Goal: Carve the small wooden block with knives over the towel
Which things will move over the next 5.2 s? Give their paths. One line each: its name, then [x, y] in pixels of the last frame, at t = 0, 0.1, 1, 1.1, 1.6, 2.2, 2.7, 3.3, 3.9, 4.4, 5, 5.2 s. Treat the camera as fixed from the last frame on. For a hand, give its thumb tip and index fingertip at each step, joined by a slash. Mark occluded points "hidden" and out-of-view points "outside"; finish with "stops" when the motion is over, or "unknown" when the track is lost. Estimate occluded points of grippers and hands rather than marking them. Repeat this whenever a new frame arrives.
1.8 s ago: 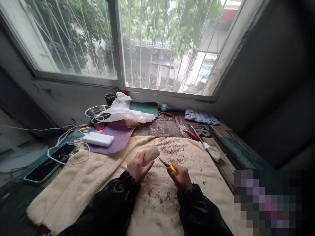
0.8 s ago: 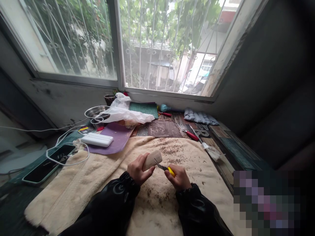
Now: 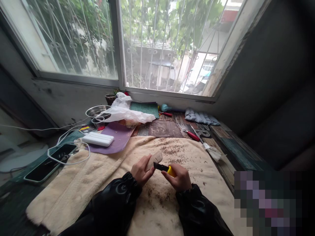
small wooden block: [155, 160] [154, 161] [151, 161] [150, 159] [147, 163] [150, 163] [147, 163] [152, 159] [153, 163] [154, 167] stops
yellow utility knife: [169, 170] [169, 170] [171, 168] [177, 167] [178, 166] [173, 169] [173, 169] [172, 171] [170, 173] stops
left hand: [154, 167]/[153, 156] [154, 167]/[154, 157] [155, 165]/[155, 157] [148, 158]/[157, 158] [143, 152]/[156, 153] [145, 154]/[155, 152] [143, 154]/[155, 152] [154, 166]/[150, 150] [157, 177]/[156, 155] [157, 177]/[156, 162] [157, 176]/[156, 162] [157, 174]/[156, 160]
right hand: [164, 173]/[168, 169] [164, 173]/[167, 169] [166, 170]/[170, 168] [170, 167]/[173, 166] [173, 165]/[175, 166] [167, 169]/[171, 171] [167, 170]/[171, 172] [166, 173]/[169, 173] [164, 176]/[169, 179] stops

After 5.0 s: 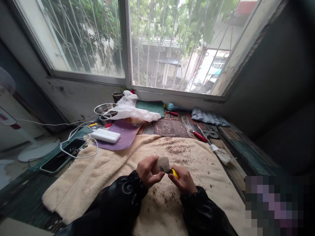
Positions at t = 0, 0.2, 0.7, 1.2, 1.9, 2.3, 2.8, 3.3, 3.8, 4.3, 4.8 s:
yellow utility knife: [174, 173] [174, 172] [177, 171] [179, 171] [179, 172] [179, 172] [181, 174] [179, 173] [179, 174] [178, 176] [178, 177]
left hand: [163, 175]/[161, 161] [163, 173]/[162, 159] [157, 169]/[161, 156] [159, 171]/[159, 160] [161, 170]/[162, 164] [157, 169]/[159, 163] [156, 169]/[157, 156] [158, 169]/[157, 156] [158, 171]/[159, 159] [159, 174]/[160, 162] [159, 174]/[160, 162]
right hand: [169, 175]/[172, 176] [169, 174]/[173, 177] [172, 173]/[176, 176] [174, 173]/[177, 177] [174, 172]/[180, 178] [174, 173]/[179, 178] [176, 176]/[180, 181] [173, 173]/[179, 178] [174, 174]/[179, 179] [173, 180]/[178, 182] [173, 182]/[177, 183]

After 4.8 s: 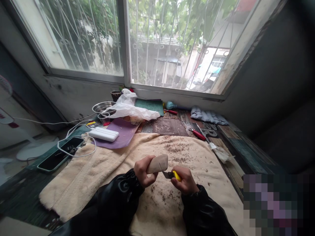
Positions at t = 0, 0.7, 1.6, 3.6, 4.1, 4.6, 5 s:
small wooden block: [157, 164] [158, 163] [159, 160] [156, 158] stops
yellow utility knife: [176, 175] [177, 174] [176, 171] [177, 170] [177, 170] [177, 170] [174, 167]
left hand: [156, 172]/[158, 161] [157, 171]/[158, 159] [158, 170]/[157, 157] [156, 164]/[156, 158] stops
right hand: [171, 180]/[175, 180] [172, 177]/[175, 177] [171, 173]/[173, 175] unknown

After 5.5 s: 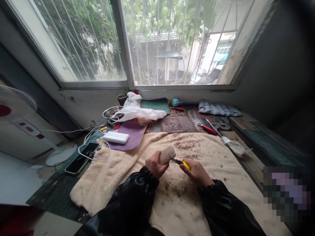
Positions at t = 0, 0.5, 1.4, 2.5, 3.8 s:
yellow utility knife: [186, 165] [187, 166] [193, 157] [204, 168] [204, 168]
thin saw blade with wrapped handle: [223, 138] [223, 138] [223, 138] [230, 132] [193, 138]
left hand: [168, 162]/[165, 155] [170, 165]/[170, 157] [165, 160]/[163, 153] [167, 163]/[166, 155] [184, 163]/[177, 157]
right hand: [181, 167]/[186, 171] [182, 168]/[188, 172] [194, 159]/[195, 159] [233, 141]/[233, 142] [193, 155]/[191, 154]

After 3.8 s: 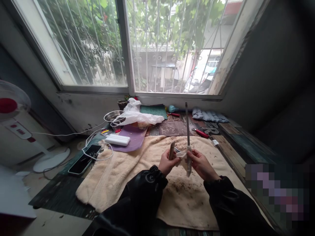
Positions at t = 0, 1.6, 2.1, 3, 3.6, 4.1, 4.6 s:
small wooden block: [171, 151] [182, 155] [171, 152] [170, 148] [172, 151] [178, 154] [174, 156]
thin saw blade with wrapped handle: [188, 139] hidden [176, 146] [172, 139] [179, 149] [182, 146] [183, 149]
left hand: [182, 159]/[176, 155] [184, 162]/[186, 158] [183, 156]/[177, 155] [176, 153]/[172, 153] [185, 157]/[181, 156] [187, 165]/[182, 161] unknown

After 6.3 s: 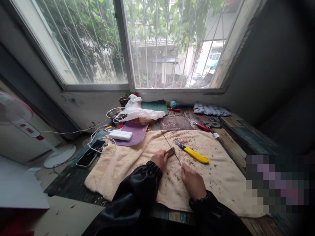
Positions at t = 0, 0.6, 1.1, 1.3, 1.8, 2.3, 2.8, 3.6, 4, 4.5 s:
small wooden block: [169, 153] [170, 153] [173, 156] [173, 156] [173, 155] [173, 155] [173, 155] [175, 156] stops
left hand: [168, 154]/[167, 155] [170, 157]/[169, 158] [172, 158]/[171, 158] [172, 158]/[171, 157] [171, 158]/[170, 157] [172, 158]/[171, 158] stops
right hand: [184, 170]/[182, 170] [184, 162]/[184, 165] [188, 163]/[188, 165] [187, 165]/[187, 166] [190, 170]/[189, 169] [187, 169]/[187, 170] [189, 170]/[188, 171] [188, 169]/[187, 169] [189, 168]/[189, 170] [187, 165]/[187, 168]

